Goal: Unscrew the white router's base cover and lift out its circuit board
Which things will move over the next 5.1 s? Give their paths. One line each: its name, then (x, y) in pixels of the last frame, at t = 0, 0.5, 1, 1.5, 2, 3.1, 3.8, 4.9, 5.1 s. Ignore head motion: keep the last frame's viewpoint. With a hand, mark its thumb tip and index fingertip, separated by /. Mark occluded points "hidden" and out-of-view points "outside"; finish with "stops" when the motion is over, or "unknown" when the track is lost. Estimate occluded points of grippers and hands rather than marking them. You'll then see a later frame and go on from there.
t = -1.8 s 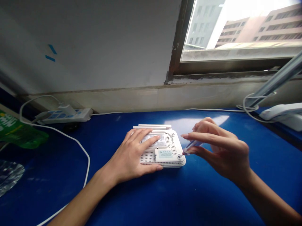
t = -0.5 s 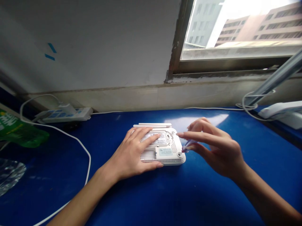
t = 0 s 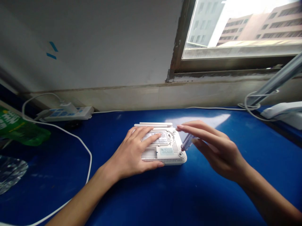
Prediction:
white router: (159, 145) (159, 145) (159, 145) (159, 145) (159, 145) (159, 145) (159, 145) (153, 135) (153, 135)
clear-handled screwdriver: (186, 144) (187, 145) (186, 144) (187, 145) (185, 147) (185, 150) (185, 152) (180, 126) (180, 125)
left hand: (162, 165)/(161, 135) (162, 164)/(162, 135) (162, 165)/(161, 135) (162, 163)/(162, 134) (163, 165)/(162, 135) (162, 165)/(161, 134) (160, 166)/(161, 135) (158, 148)/(151, 130) (156, 146)/(151, 130)
right hand: (190, 142)/(179, 128) (190, 143)/(179, 129) (195, 140)/(181, 127) (193, 141)/(181, 129) (190, 144)/(181, 135) (189, 150)/(181, 143) (197, 148)/(197, 158) (177, 131)/(174, 125) (175, 131)/(176, 125)

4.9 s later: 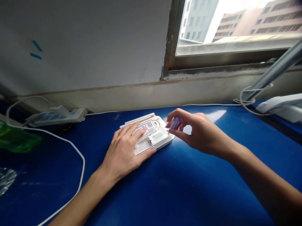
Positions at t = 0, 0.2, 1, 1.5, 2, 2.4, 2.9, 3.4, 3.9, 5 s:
white router: (148, 135) (148, 135) (155, 144) (154, 138) stops
clear-handled screwdriver: (174, 125) (175, 124) (200, 115) (197, 121) (198, 118) (186, 128) (174, 138) (171, 146) (172, 146) (172, 141)
small dark screw: hidden hidden (193, 138) (193, 138) (182, 138) (170, 150) hidden hidden hidden hidden
left hand: (153, 148)/(146, 130) (151, 147)/(146, 130) (161, 172)/(164, 144) (161, 163)/(163, 136) (159, 162)/(161, 134) (160, 163)/(161, 134) (155, 165)/(160, 136) stops
right hand: (171, 130)/(168, 124) (170, 131)/(170, 125) (191, 120)/(197, 114) (189, 124)/(195, 120) (191, 117)/(197, 112) (179, 128)/(185, 122) (167, 148)/(167, 127) (169, 147)/(162, 138) (172, 143)/(165, 136) (178, 139)/(166, 126)

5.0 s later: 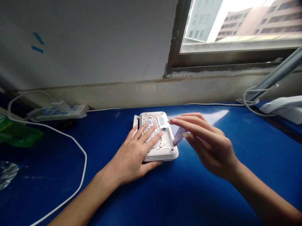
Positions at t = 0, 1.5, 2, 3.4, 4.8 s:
left hand: (158, 160)/(163, 133) (158, 161)/(163, 133) (158, 161)/(163, 133) (159, 161)/(163, 133) (160, 162)/(154, 127)
right hand: (182, 136)/(172, 123) (180, 140)/(171, 128) (181, 139)/(174, 129) (181, 140)/(169, 129) (178, 138)/(169, 124)

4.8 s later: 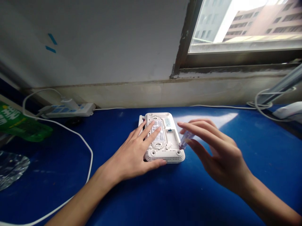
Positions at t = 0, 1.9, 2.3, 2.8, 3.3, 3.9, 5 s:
right hand: (187, 140)/(178, 125) (194, 152)/(193, 164) (190, 154)/(192, 161) (188, 149)/(187, 159) (183, 150)/(180, 158) (167, 130)/(165, 132) (187, 149)/(176, 133)

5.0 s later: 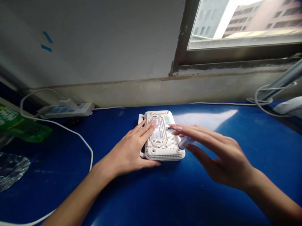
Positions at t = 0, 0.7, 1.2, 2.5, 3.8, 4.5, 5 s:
white router: (161, 136) (161, 136) (161, 136) (161, 136) (161, 135) (157, 132) (155, 134)
clear-handled screwdriver: (184, 143) (188, 141) (183, 143) (188, 143) (183, 139) (216, 115) (204, 125)
right hand: (187, 146)/(176, 131) (185, 143)/(180, 129) (182, 145)/(174, 135) (182, 139)/(183, 134) (180, 146)/(175, 126) (203, 115)/(220, 112) (200, 126)/(207, 129)

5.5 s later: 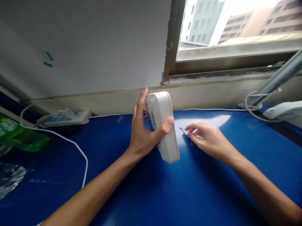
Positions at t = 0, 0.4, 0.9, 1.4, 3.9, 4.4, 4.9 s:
white router: (162, 127) (146, 133) (143, 135) (158, 139) stops
clear-handled screwdriver: (192, 135) (188, 135) (182, 135) (190, 135) (187, 139) stops
left hand: (172, 120)/(147, 87) (162, 154)/(128, 102) (145, 153)/(132, 117) (148, 159)/(144, 130) (131, 136)/(134, 126) (133, 138)/(135, 128) (135, 140)/(137, 130)
right hand: (190, 132)/(185, 132) (186, 134)/(181, 132) (182, 134)/(179, 133) (183, 134)/(182, 134) unknown

